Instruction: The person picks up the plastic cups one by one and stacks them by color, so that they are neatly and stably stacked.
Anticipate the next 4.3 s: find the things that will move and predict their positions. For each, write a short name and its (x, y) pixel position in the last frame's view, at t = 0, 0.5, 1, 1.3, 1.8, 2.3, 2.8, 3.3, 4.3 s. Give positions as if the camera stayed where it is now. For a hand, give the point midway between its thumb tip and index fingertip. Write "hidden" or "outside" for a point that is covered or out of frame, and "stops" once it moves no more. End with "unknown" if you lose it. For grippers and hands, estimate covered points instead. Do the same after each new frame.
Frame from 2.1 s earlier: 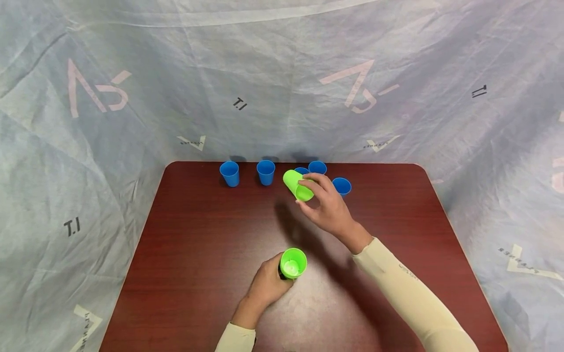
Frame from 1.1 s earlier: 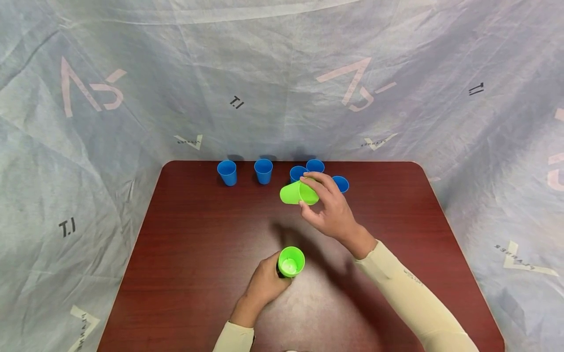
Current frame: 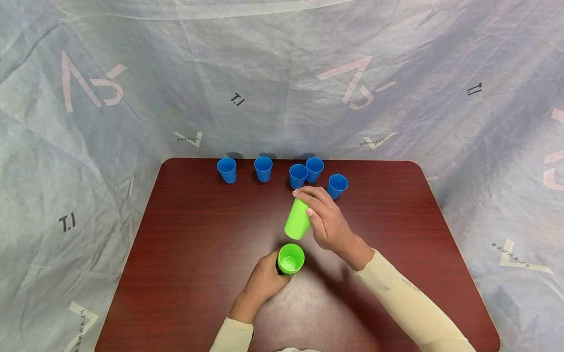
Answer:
green plastic cup: (299, 219) (296, 230) (295, 236) (293, 243) (291, 248) (291, 253) (288, 258) (288, 259) (281, 259)
stack of green plastic cups: (290, 260) (290, 262) (290, 262) (289, 264) (287, 266) (286, 266) (284, 265) (283, 266) (279, 265)
right hand: (301, 202) (297, 213) (296, 218) (292, 227) (288, 239) (285, 250) (281, 256) (280, 258) (273, 260)

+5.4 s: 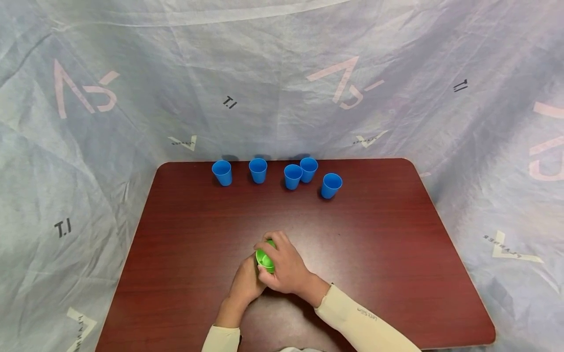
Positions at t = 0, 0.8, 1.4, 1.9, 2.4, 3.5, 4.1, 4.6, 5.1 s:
green plastic cup: (265, 257) (252, 256) (244, 255) (244, 255) (245, 255) (251, 253) stops
stack of green plastic cups: (264, 264) (252, 262) (244, 262) (244, 262) (245, 262) (253, 258) stops
left hand: (270, 263) (257, 262) (252, 262) (253, 261) (250, 258) (257, 250) (258, 249) (262, 247) (264, 247)
right hand: (257, 258) (245, 257) (237, 256) (234, 257) (236, 256) (283, 222) (300, 214) (316, 202) (325, 188)

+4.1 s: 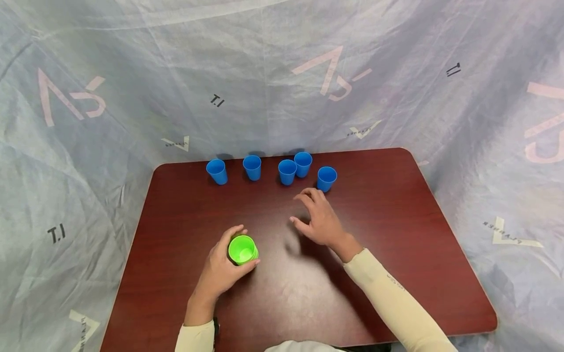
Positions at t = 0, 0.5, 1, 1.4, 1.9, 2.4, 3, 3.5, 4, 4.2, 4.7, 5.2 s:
blue plastic cup: (326, 179) (326, 179) (324, 180) (325, 178) (325, 181) (323, 186) (320, 195) (318, 202) (316, 207) (314, 209) (312, 213) (311, 218)
left hand: (252, 245) (255, 243) (257, 243) (258, 245) (265, 245) (266, 244) (274, 247) (281, 252) (290, 256) (291, 258) (297, 260) (299, 260)
right hand: (293, 209) (309, 196) (319, 182) (322, 177) (324, 178) (322, 183) (318, 193) (317, 199) (315, 202) (314, 204) (313, 207) (312, 212)

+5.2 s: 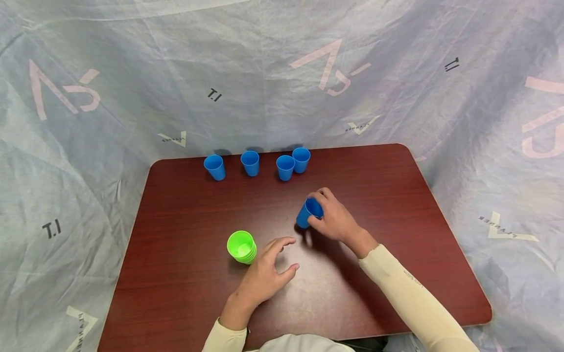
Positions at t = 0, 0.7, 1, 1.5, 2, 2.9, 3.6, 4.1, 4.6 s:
blue plastic cup: (309, 213) (305, 223) (304, 227) (299, 236) (294, 245) (290, 255) stops
right hand: (310, 207) (305, 218) (303, 223) (298, 234) (291, 245) (285, 256) (287, 221) (288, 203) (286, 192)

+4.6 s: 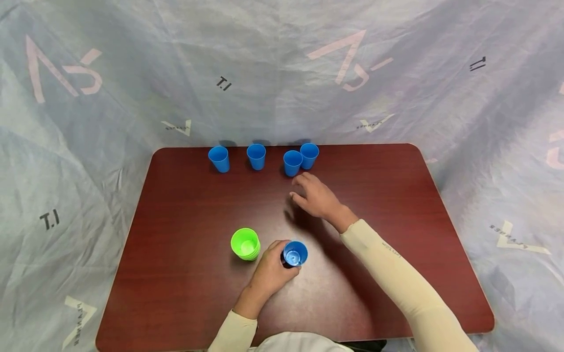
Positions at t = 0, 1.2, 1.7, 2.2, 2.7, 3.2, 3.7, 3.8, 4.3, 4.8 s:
blue plastic cup: (293, 163) (293, 163) (290, 164) (292, 169) (295, 174) (295, 182) (299, 185) (299, 186) (305, 194) (307, 206)
right hand: (292, 190) (290, 165) (288, 163) (291, 168) (293, 172) (292, 182) (295, 187) (296, 188) (301, 197) (303, 209)

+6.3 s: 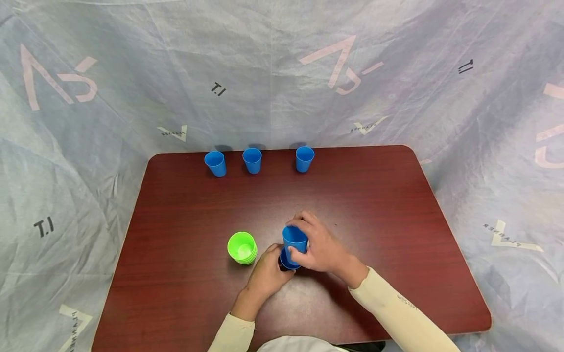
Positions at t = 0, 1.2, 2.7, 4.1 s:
blue plastic cup: (295, 242) (290, 256) stops
right hand: (288, 239) (283, 259) (288, 227) (299, 173)

